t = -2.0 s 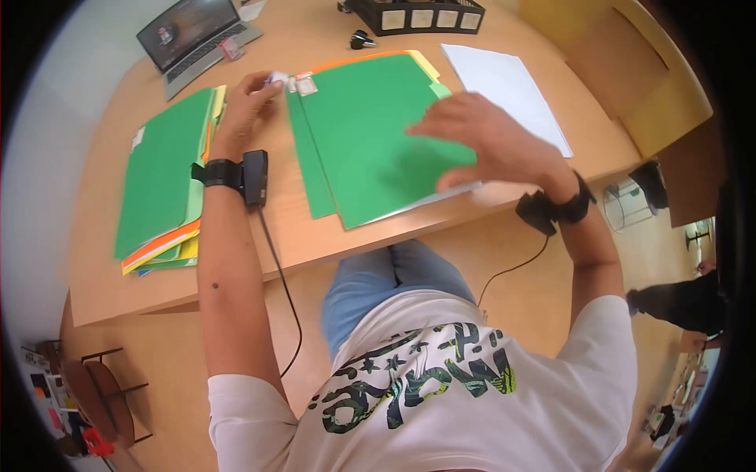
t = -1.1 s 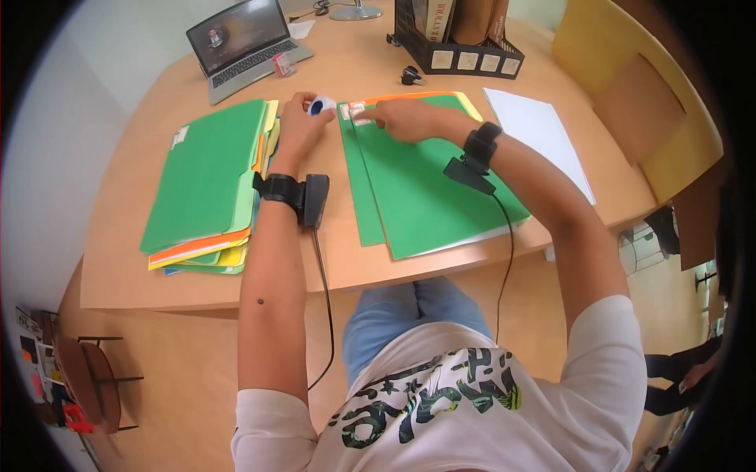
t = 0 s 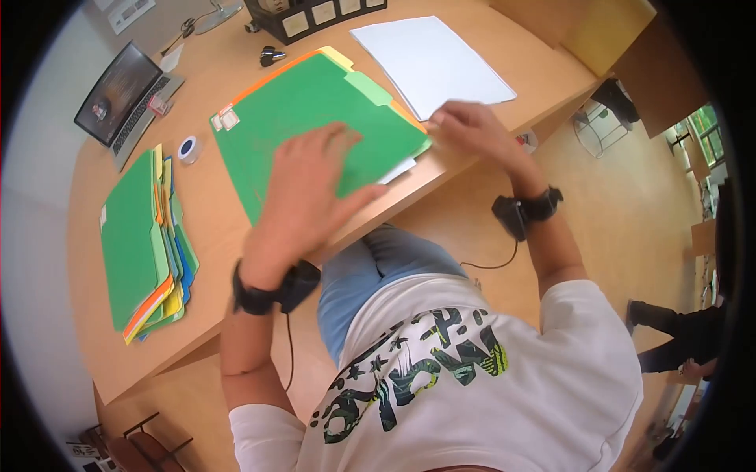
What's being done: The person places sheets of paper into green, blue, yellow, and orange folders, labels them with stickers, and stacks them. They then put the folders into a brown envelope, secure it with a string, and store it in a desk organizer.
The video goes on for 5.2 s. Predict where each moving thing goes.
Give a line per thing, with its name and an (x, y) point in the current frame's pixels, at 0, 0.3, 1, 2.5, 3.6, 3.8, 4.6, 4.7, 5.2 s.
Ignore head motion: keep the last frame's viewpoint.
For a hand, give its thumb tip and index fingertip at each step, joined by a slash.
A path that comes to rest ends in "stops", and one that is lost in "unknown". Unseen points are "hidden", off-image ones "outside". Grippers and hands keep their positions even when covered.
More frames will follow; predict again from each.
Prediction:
green folder: (310, 124) (322, 139) (324, 131) (334, 149) (90, 220) (123, 243) (126, 254) stops
orange folder: (274, 73) (274, 73) (274, 73) (274, 73) (274, 73) (274, 73) (274, 73) (274, 73) (325, 153)
left hand: (372, 188)/(354, 136) (401, 173)/(384, 145) (401, 161)/(385, 146) (389, 206)/(399, 198) (100, 302)/(94, 282) (133, 320)/(132, 301) (258, 107)/(226, 81) (262, 111)/(228, 90) (264, 115)/(233, 91)
right hand: (437, 117)/(437, 128) (436, 140)/(441, 151) (434, 131)/(436, 138) (425, 175)/(413, 155) (408, 149)/(394, 131) (396, 151)/(382, 137) (332, 119)/(331, 106) (331, 124)/(325, 108) (333, 130)/(318, 105)

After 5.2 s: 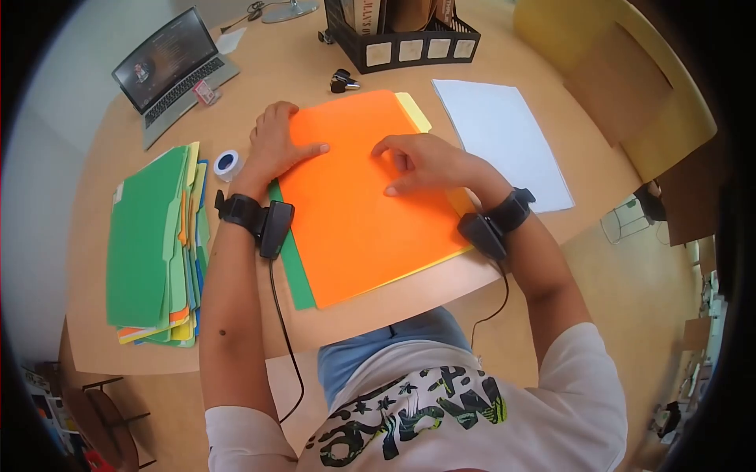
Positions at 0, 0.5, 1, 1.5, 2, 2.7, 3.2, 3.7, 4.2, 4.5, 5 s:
orange folder: (369, 198) (370, 186) (313, 219) (315, 227) (309, 224) (308, 222) (304, 231) (257, 235) (260, 230) (263, 234) (255, 227)
white sheet of paper: hidden hidden (492, 145) (495, 144) (493, 145) (496, 141) (516, 107) (367, 191) (369, 197) (371, 205) (371, 205)
left hand: (321, 146)/(295, 109) (286, 119)/(284, 113) (244, 107)/(258, 112) (244, 111)/(255, 119) (239, 114)/(250, 123) (235, 115)/(247, 120) (234, 116)/(243, 120) (227, 116)/(231, 125) (233, 111)/(236, 123) stops
right hand: (393, 191)/(382, 157) (404, 114)/(403, 105) (526, 117)/(534, 110) (534, 138)/(544, 143) (535, 140)/(546, 146) (537, 134)/(537, 122) (577, 55)/(567, 51) (407, 137)/(402, 133) (410, 142)/(406, 137) (430, 150)/(445, 135) (349, 89)/(353, 69)

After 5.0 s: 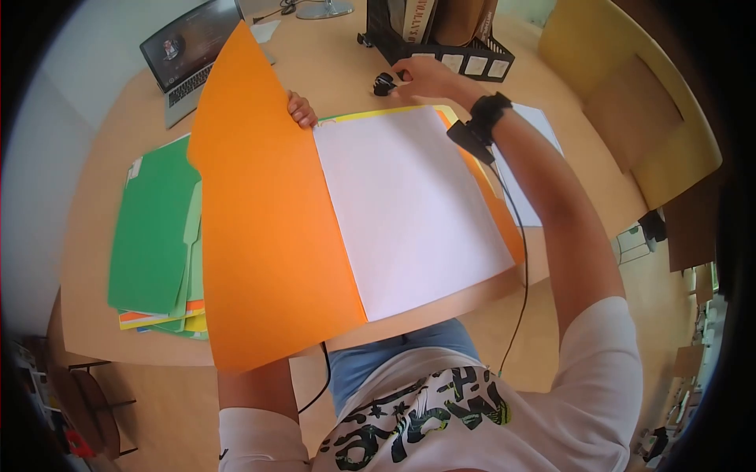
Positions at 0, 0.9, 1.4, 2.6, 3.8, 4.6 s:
orange folder: (295, 218) (287, 233) (309, 231) (410, 205) stops
small black stapler: (385, 84) (345, 106) (351, 82) (374, 81) stops
left hand: (282, 96)/(280, 113) (278, 87)/(276, 108) (275, 96)/(285, 104) (290, 156)/(269, 126) (316, 159)/(292, 123) (351, 187)/(320, 135)
right hand: (396, 93)/(400, 74) (345, 108)/(349, 109) (349, 86)/(356, 87) (469, 162)/(469, 132) (339, 145)/(318, 140) (474, 107)/(462, 112)

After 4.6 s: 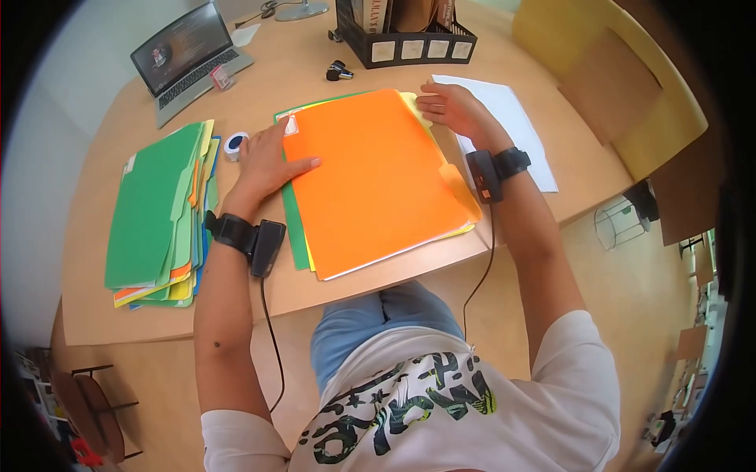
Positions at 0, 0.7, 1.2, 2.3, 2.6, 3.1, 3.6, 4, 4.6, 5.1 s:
orange folder: (378, 183) (375, 182) (378, 167) (145, 216) (135, 222) stops
yellow folder: (413, 107) (413, 107) (413, 107) (413, 107) (413, 107) (413, 107) (374, 181) (376, 176) (353, 185) (316, 190)
left hand: (315, 163)/(287, 121) (315, 162)/(283, 121) (298, 135)/(287, 119) (103, 211)/(103, 204) (117, 187)/(109, 172) (329, 122)/(313, 85) (328, 136)/(308, 106) (334, 132)/(323, 99) (271, 95)/(278, 94) (244, 101)/(256, 106)
right hand: (428, 83)/(421, 90) (409, 98)/(402, 99) (414, 89)/(416, 93) (383, 120)/(384, 125) (383, 124)/(383, 128) (408, 97)/(404, 93) (415, 94)/(409, 98) (433, 65)/(392, 77) (387, 109)/(375, 119) (509, 103)/(519, 99)

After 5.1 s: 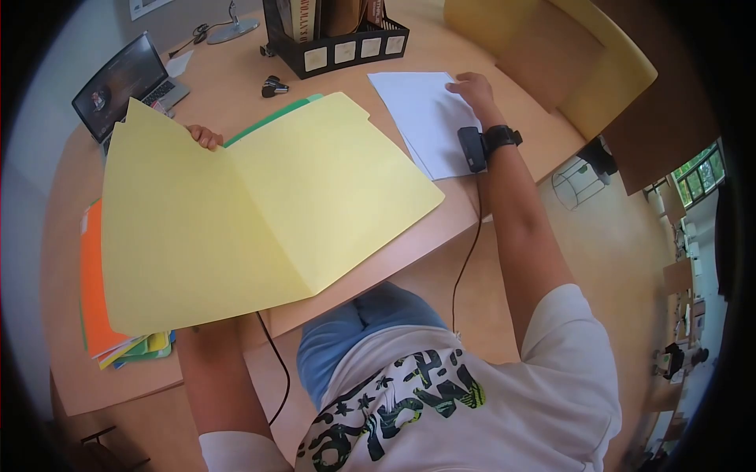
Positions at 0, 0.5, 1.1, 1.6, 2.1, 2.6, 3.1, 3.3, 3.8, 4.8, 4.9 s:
yellow folder: (266, 212) (263, 217) (264, 218) (264, 219) (263, 223) (262, 221) (254, 226) (248, 232) (214, 244) stops
white sheet of paper: (425, 122) (433, 118) (432, 118) (427, 121) (425, 125) (446, 99) (442, 57) (406, 101) (320, 184) (317, 200) (318, 200)
right hand: (447, 88)/(457, 82) (474, 98)/(476, 98) (475, 98)/(477, 97) (476, 95)/(474, 92) (470, 103)/(470, 105) (487, 68)/(489, 68) outside outside/(366, 3) (333, 127)/(335, 128) (301, 192)/(268, 146) (298, 214)/(254, 167)

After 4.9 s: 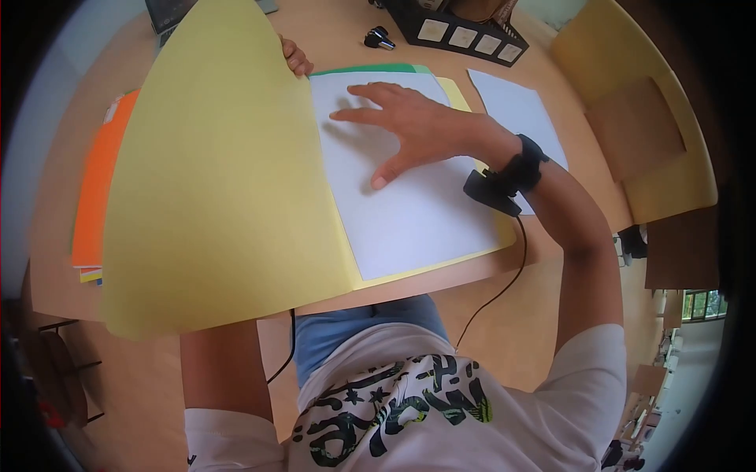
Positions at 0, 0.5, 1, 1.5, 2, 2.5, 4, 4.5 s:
yellow folder: (266, 183) (253, 186) (261, 168) (249, 174) (252, 155) (246, 160) (425, 162) (399, 185)
small black stapler: (379, 39) (379, 39) (378, 39) (364, 29) (345, 66) (356, 44) stops
left hand: (262, 46)/(276, 55) (256, 47)/(273, 51) (275, 38)/(279, 54) (275, 35)/(279, 54) (273, 30)/(286, 44) (277, 36)/(283, 54) (342, 48)/(339, 61) (271, 91)/(269, 55)
right hand: (380, 188)/(346, 115) (387, 215)/(339, 142) (387, 50)/(403, 33) (366, 32)/(362, 33) (350, 71)/(335, 64) (349, 44)/(352, 36) (489, 93)/(462, 93) (490, 110)/(489, 91)

